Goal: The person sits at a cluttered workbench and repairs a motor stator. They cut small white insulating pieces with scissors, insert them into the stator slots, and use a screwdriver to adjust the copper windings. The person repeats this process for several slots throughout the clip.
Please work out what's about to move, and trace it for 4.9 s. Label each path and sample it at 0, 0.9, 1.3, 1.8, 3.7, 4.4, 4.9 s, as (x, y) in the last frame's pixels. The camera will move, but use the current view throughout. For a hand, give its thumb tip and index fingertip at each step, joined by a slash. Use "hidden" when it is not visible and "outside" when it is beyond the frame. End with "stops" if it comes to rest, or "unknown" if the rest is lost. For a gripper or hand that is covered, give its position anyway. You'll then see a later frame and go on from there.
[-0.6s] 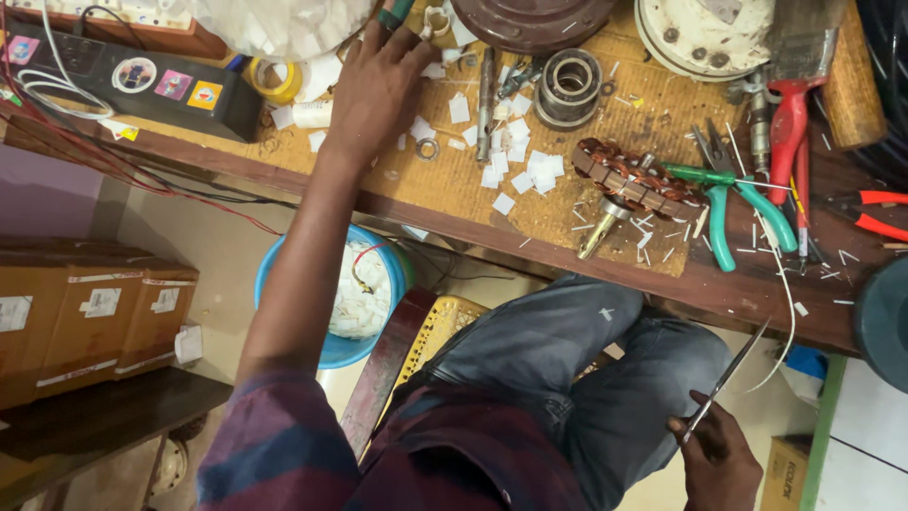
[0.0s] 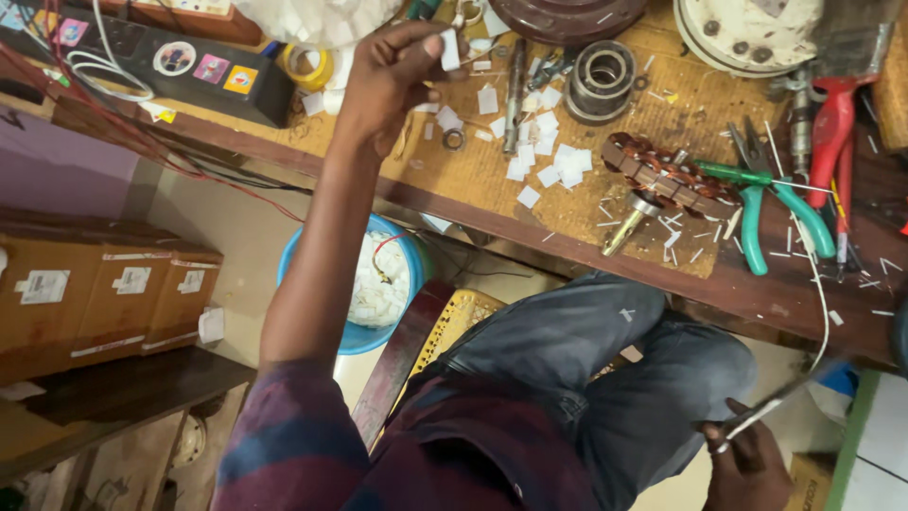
long metal scissors: (773, 403) (726, 359) (698, 352) (689, 360) (768, 399) (772, 407) (766, 387)
small white insulating piece: (450, 50) (615, 337) (606, 359) hidden hidden hidden (456, 104)
left hand: (439, 41)/(449, 30) (608, 329)/(603, 328) (609, 350)/(610, 336) (609, 363)/(607, 348) unknown
right hand: (704, 426)/(728, 406) (657, 380)/(648, 353) (619, 360)/(633, 348) (604, 364)/(627, 354) (701, 384)/(726, 380) (705, 389)/(731, 383) (690, 378)/(709, 367)

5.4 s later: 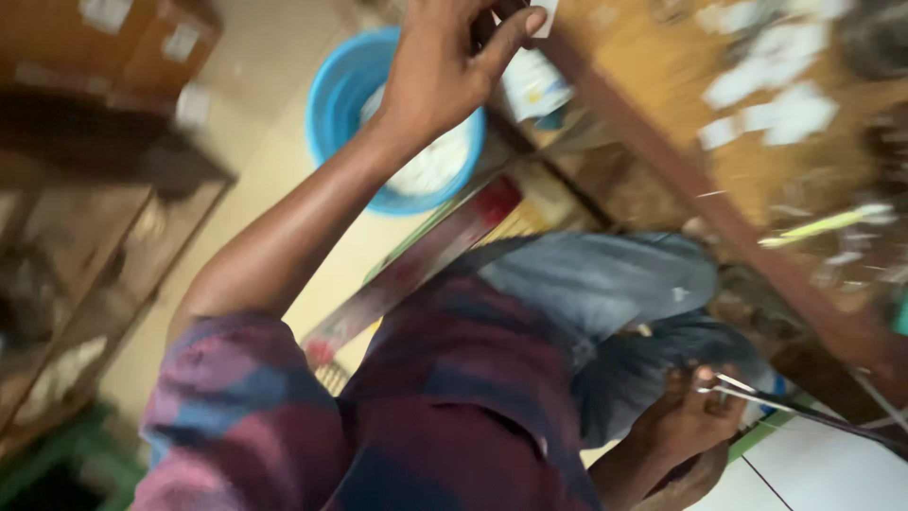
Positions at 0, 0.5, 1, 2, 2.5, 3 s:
long metal scissors: (783, 406) (768, 398) (761, 422) (760, 400) hidden hidden
blue plastic bucket of white scraps: (394, 125) (394, 125) (394, 125) (385, 149) (351, 164) (364, 189)
thin red wire lead: (455, 121) (455, 121) (468, 68) (331, 33) hidden hidden
left hand: (526, 29)/(515, 29) (424, 165)/(421, 132) (454, 63)/(479, 48) (379, 161)/(379, 144) (405, 111)/(404, 88) (468, 161)/(475, 150)
right hand: (705, 369)/(725, 368) (701, 366)/(718, 363) (703, 387)/(723, 384) (695, 368)/(718, 366) unknown

